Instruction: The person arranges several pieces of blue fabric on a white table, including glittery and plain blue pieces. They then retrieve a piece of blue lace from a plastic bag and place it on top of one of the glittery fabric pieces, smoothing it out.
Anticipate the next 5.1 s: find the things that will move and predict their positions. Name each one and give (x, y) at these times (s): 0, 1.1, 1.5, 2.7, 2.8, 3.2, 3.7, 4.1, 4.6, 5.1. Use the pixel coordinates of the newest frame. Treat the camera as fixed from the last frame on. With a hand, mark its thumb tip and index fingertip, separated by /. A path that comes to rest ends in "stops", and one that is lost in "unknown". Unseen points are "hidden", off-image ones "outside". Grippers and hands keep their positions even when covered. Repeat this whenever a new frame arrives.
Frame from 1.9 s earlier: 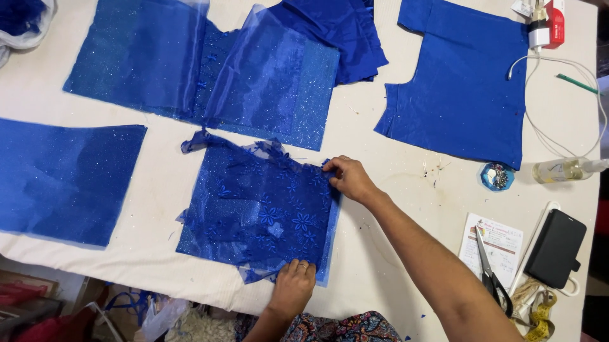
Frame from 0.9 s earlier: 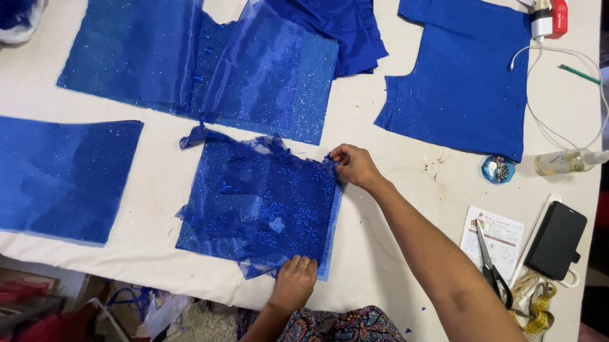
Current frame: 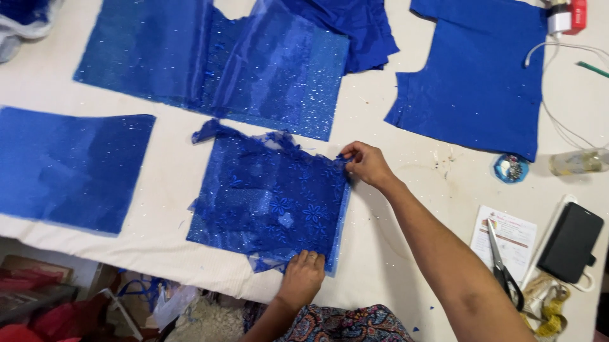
left hand: (312, 267)/(319, 261) (244, 254)/(239, 240) (186, 217)/(190, 202) (201, 188)/(188, 183) (195, 188)/(189, 181) (215, 205)/(199, 218) (178, 176)/(179, 172) (203, 126)/(203, 124) (213, 102)/(222, 113) (224, 136)/(213, 134)
right hand: (348, 168)/(342, 155) (323, 244)/(325, 223) (323, 246)/(322, 221) (318, 249)/(317, 222) stops

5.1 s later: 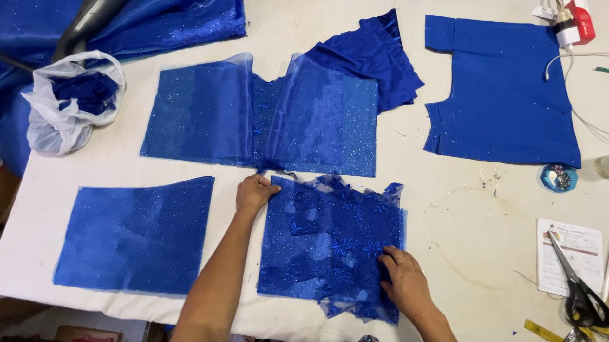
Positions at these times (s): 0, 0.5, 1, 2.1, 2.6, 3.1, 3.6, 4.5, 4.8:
right hand: (385, 285)/(380, 257) (385, 285)/(380, 258) (385, 286)/(380, 258) (386, 286)/(381, 258) (386, 286)/(381, 259) (386, 287)/(381, 260) (386, 284)/(381, 261) (406, 261)/(409, 251) (404, 226)/(411, 223)

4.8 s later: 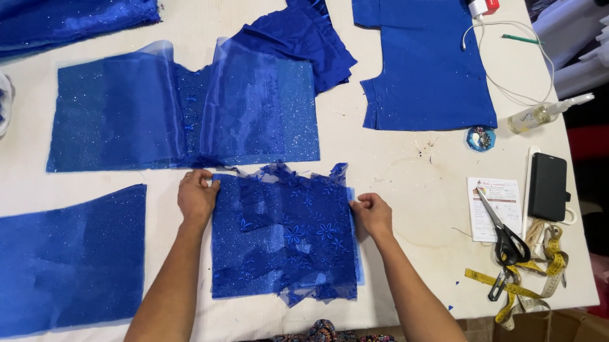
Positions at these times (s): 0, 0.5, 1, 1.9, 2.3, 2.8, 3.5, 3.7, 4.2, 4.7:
left hand: (216, 184)/(211, 180) (221, 187)/(219, 177) (222, 188)/(219, 181) (219, 195)/(215, 193) (217, 194)/(214, 195) (217, 195)/(213, 195) (223, 269)/(219, 270) (216, 279)/(215, 277) (206, 294)/(210, 284) (218, 292)/(216, 287)
right hand: (352, 205)/(359, 201) (350, 204)/(356, 198) (348, 199)/(353, 196) (349, 204)/(352, 208) (347, 203)/(352, 207) (346, 203)/(351, 208) (362, 267)/(362, 267) (358, 270)/(360, 271) stops

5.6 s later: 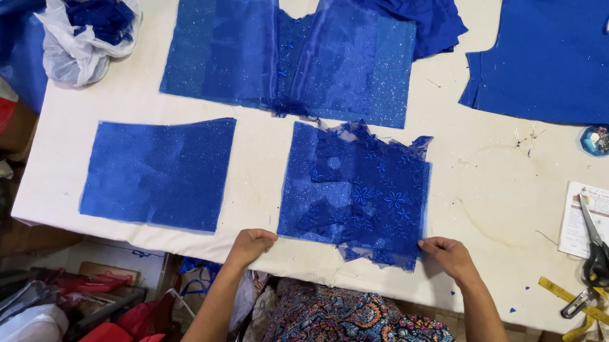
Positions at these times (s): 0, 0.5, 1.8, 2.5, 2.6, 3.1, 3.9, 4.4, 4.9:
left hand: (271, 241)/(277, 240) (280, 234)/(278, 238) (270, 232)/(276, 230) (270, 217)/(279, 230) (270, 216)/(279, 230) (264, 209)/(282, 222) (285, 223)/(284, 225) stops

